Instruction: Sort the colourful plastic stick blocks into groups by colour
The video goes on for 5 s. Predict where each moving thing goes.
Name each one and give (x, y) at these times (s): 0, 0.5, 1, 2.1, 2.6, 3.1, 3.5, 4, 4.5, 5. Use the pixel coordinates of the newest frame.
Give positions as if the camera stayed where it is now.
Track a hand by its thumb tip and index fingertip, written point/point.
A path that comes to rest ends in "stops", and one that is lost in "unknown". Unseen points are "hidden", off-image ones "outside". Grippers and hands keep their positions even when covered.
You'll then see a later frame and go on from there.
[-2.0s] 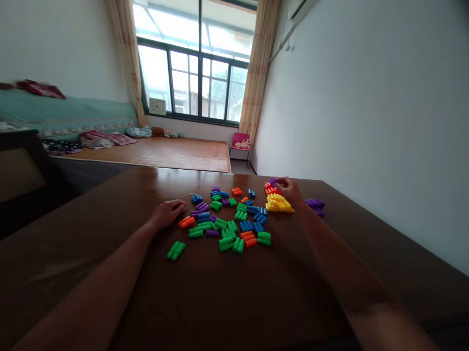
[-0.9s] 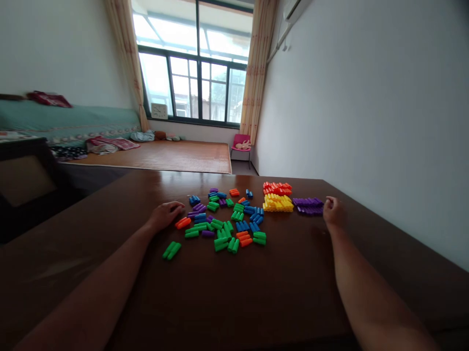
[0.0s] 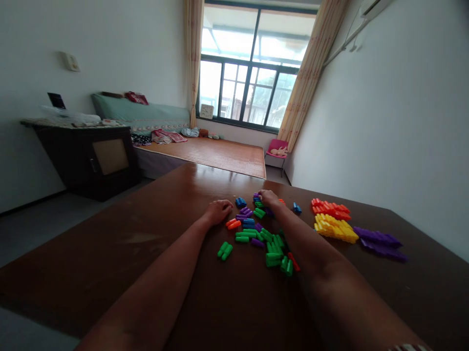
purple stick block: (275, 196) (302, 198) (376, 237) hidden hidden hidden hidden hidden hidden hidden
purple stick block: (246, 211) (246, 211) (246, 211) (246, 211) (271, 202) (381, 242) (378, 241) hidden hidden hidden
purple stick block: (242, 216) (242, 216) (242, 216) (242, 216) (242, 216) (242, 216) (242, 216) (242, 216) (239, 215) (299, 206)
blue stick block: (248, 223) (248, 223) (248, 223) (248, 223) (248, 223) (248, 223) (248, 223) (248, 223) (273, 218) (297, 213)

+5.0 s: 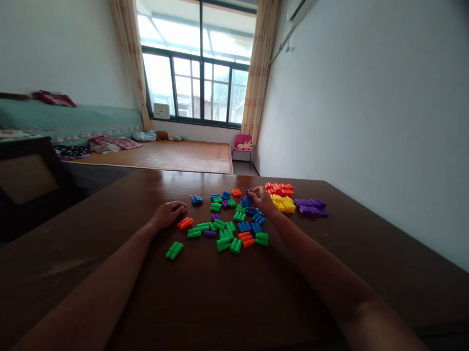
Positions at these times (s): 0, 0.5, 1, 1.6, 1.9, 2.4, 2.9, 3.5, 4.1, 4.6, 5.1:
purple stick block: (248, 194) (260, 198) (320, 193) (320, 205) hidden hidden hidden hidden hidden hidden hidden
blue stick block: (247, 201) (251, 209) (251, 209) (251, 209) (251, 209) hidden hidden hidden hidden hidden hidden
purple stick block: (215, 217) (215, 217) (215, 217) (215, 217) (215, 217) (213, 218) (276, 189) (327, 209) (323, 209) hidden hidden
purple stick block: (210, 234) (210, 234) (210, 234) (210, 234) (210, 234) (201, 223) (205, 219) (206, 218) (207, 215) (201, 214) (205, 216)
purple stick block: (226, 204) (226, 204) (226, 204) (226, 204) (226, 204) (226, 204) (226, 204) (226, 204) (226, 204) (226, 204) (260, 204)
left hand: (185, 208)/(187, 208) (185, 208)/(186, 208) (185, 208)/(186, 208) (185, 208)/(186, 209) (207, 219)/(210, 218) (201, 227)/(207, 225) (203, 222)/(208, 218) (203, 221)/(208, 216) (206, 219)/(210, 214) (201, 216)/(200, 217) (203, 220)/(206, 218)
right hand: (249, 192)/(252, 192) (256, 203)/(258, 201) (319, 195)/(324, 192) (328, 205)/(330, 205) (283, 193)/(279, 189) (221, 219)/(207, 220) (269, 194)/(273, 188) (331, 210)/(333, 211) (339, 203)/(339, 200) (251, 207)/(247, 205) (223, 207)/(221, 205)

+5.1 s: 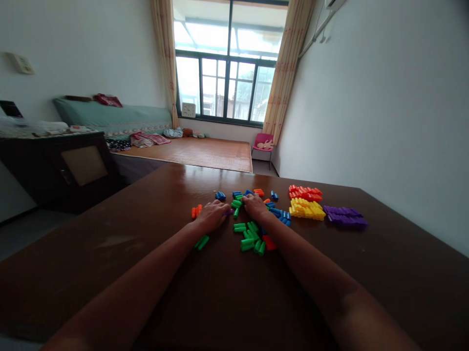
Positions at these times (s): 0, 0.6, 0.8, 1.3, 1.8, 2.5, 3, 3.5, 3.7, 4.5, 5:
purple stick block: (229, 212) (226, 207) (227, 207) (227, 209) (243, 209) (360, 210) hidden hidden hidden hidden hidden
purple stick block: (285, 205) (334, 210) (359, 213) (344, 210) hidden hidden hidden hidden hidden hidden hidden
green stick block: hidden hidden hidden hidden hidden (264, 208) (264, 208) (264, 208) (264, 208) (272, 206) (361, 239)
green stick block: (247, 245) (247, 245) (247, 245) (247, 245) (247, 245) (247, 245) (248, 239) (236, 224) (236, 222) stops
left hand: (226, 215)/(229, 213) (226, 213)/(230, 207) (225, 212)/(230, 207) (226, 212)/(230, 208) (240, 215)/(238, 212) (239, 218)/(244, 218) (255, 248)/(260, 239) (240, 230)/(243, 227) (242, 223)/(243, 220) (254, 220)/(253, 218) (225, 194)/(222, 195)
right hand: (245, 205)/(243, 203) (336, 215)/(338, 211) (359, 219)/(360, 216) (343, 211)/(343, 210) (248, 214)/(243, 209) (360, 209)/(361, 205) (327, 200)/(324, 199) (288, 230)/(280, 219) (284, 223)/(281, 218) (273, 213)/(271, 206) (359, 237)/(365, 242)

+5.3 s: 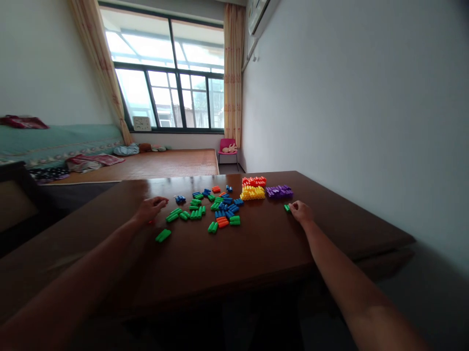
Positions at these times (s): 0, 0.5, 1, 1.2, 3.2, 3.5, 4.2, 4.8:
orange stick block: (217, 190) (217, 190) (217, 190) (217, 190) (238, 177) (240, 178) hidden hidden
small orange stick block: (224, 195) (224, 195) (224, 195) (224, 195) (224, 195) (240, 189) (264, 180) hidden
orange stick block: (152, 216) (149, 216) (158, 212) (163, 212) (175, 221) stops
left hand: (169, 202)/(169, 203) (158, 213)/(160, 213) (163, 215)/(167, 208) (166, 214)/(171, 208) (168, 242)/(170, 227) (169, 240)/(170, 227) (168, 235)/(171, 223) (172, 233)/(172, 223)
right hand: (290, 205)/(293, 209) (285, 209)/(289, 207) (266, 200)/(266, 199) (243, 208)/(242, 208) (230, 182)/(231, 180) unknown

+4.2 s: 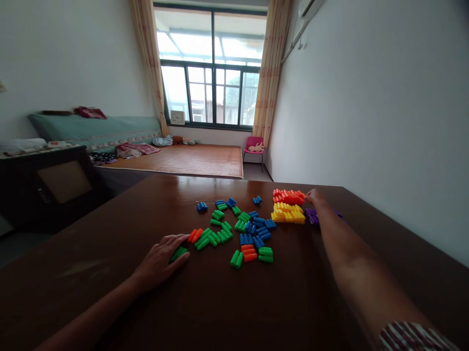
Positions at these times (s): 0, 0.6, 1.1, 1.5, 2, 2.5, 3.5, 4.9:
orange stick blocks: (249, 253) (250, 254) (252, 253) (253, 258) (291, 182) (287, 185) hidden hidden
left hand: (186, 254)/(190, 237) (190, 254)/(192, 237) (189, 253)/(192, 239) (189, 253)/(193, 240) (189, 253)/(192, 241) (188, 253)/(193, 241) (179, 243)/(187, 240) (187, 248)/(190, 241)
right hand: (305, 197)/(305, 198) (251, 253)/(247, 242) (253, 261)/(246, 253) (256, 266)/(245, 259) (285, 192)/(283, 186) (285, 192)/(282, 184) (200, 233)/(194, 229) (248, 199)/(247, 199)

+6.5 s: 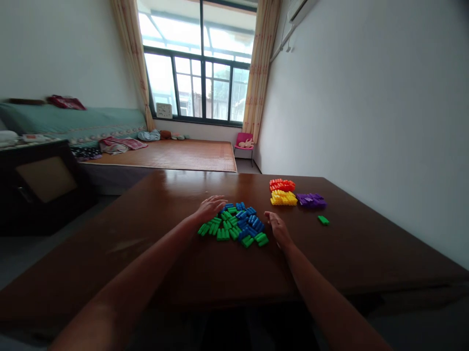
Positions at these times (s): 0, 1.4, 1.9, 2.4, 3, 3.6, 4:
green stick block: (261, 239) (260, 238) (274, 234) (325, 217) stops
green stick block: (248, 241) (248, 241) (248, 241) (248, 241) (248, 241) (246, 242) (292, 212)
left hand: (224, 204)/(227, 203) (214, 213)/(217, 213) stops
right hand: (271, 213)/(264, 213) (260, 234)/(258, 232) (272, 235)/(271, 229) (331, 215)/(332, 218) (343, 215)/(340, 215) (242, 255)/(241, 244) (291, 216)/(289, 212)

